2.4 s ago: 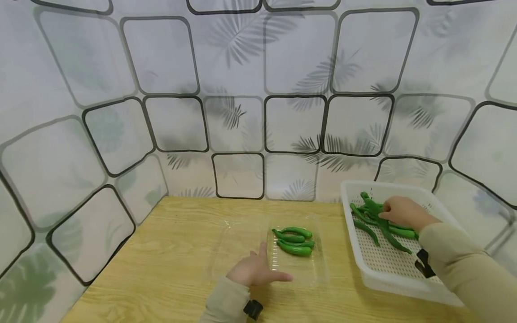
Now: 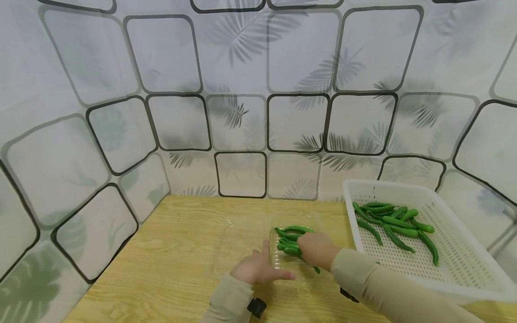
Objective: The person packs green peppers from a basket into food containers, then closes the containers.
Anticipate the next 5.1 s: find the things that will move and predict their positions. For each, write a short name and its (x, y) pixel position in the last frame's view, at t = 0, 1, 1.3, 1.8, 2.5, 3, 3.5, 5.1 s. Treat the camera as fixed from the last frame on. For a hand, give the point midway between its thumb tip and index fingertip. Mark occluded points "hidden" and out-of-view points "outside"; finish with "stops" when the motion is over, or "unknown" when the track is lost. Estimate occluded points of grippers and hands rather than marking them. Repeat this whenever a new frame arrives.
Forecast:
right hand: (306, 253) (304, 255) (304, 256) (303, 255) (299, 259) (298, 254) (317, 232) unknown

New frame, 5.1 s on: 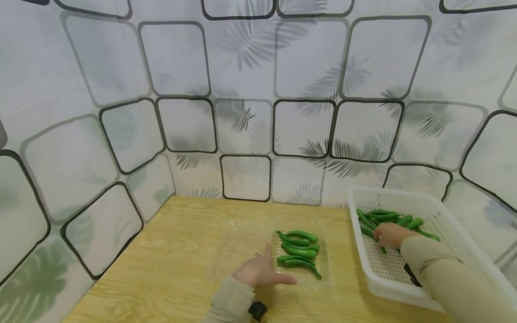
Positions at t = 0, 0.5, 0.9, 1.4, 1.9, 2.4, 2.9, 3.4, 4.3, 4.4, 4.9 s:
curved green pepper: hidden hidden hidden (376, 216) (363, 216) (332, 223) (318, 233) (306, 246) (292, 263) (292, 263) (294, 267)

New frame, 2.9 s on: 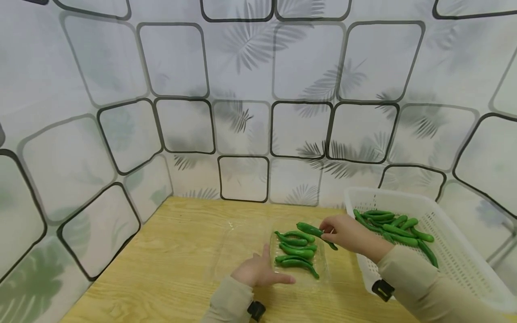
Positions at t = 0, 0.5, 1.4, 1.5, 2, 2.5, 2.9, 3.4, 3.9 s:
curved green pepper: (316, 232) (304, 246) (290, 263) (290, 263) (292, 267) (293, 268) (293, 268) (298, 267) (298, 267)
right hand: (319, 235) (307, 249) (298, 265) (299, 266) (302, 269) (304, 269) (304, 269) (300, 263) (312, 233)

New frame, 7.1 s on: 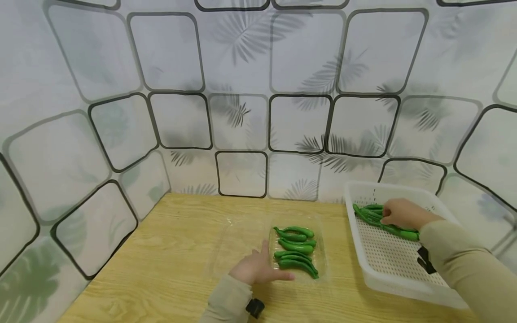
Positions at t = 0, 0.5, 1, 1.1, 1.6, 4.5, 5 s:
slender green pepper: (374, 216) (358, 211) (330, 217) (324, 219) (298, 237) (291, 265) (291, 265)
right hand: (382, 223) (365, 218) (336, 222) (330, 224) (308, 239) unknown

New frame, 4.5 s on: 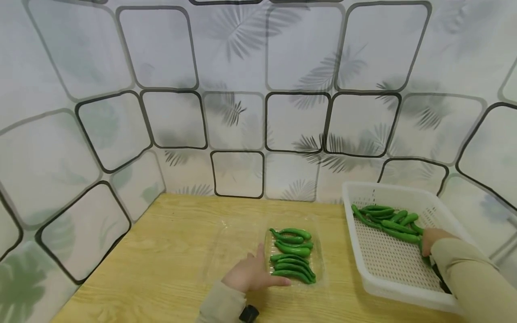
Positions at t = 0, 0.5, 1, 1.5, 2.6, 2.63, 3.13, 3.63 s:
long dark green pepper: hidden hidden (390, 210) (324, 224) (298, 279) stops

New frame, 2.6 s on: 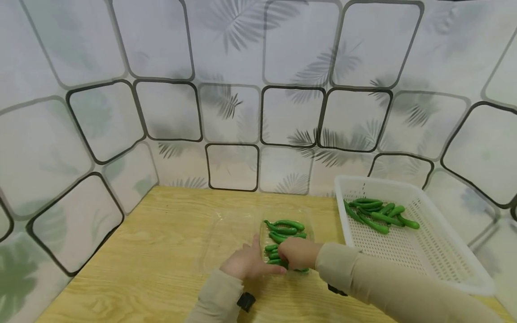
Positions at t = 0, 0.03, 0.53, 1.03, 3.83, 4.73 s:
straight green pepper: hidden hidden hidden hidden (354, 197) (295, 213)
right hand: (288, 266) (288, 266) (287, 259) (319, 203) (367, 213) (310, 222)

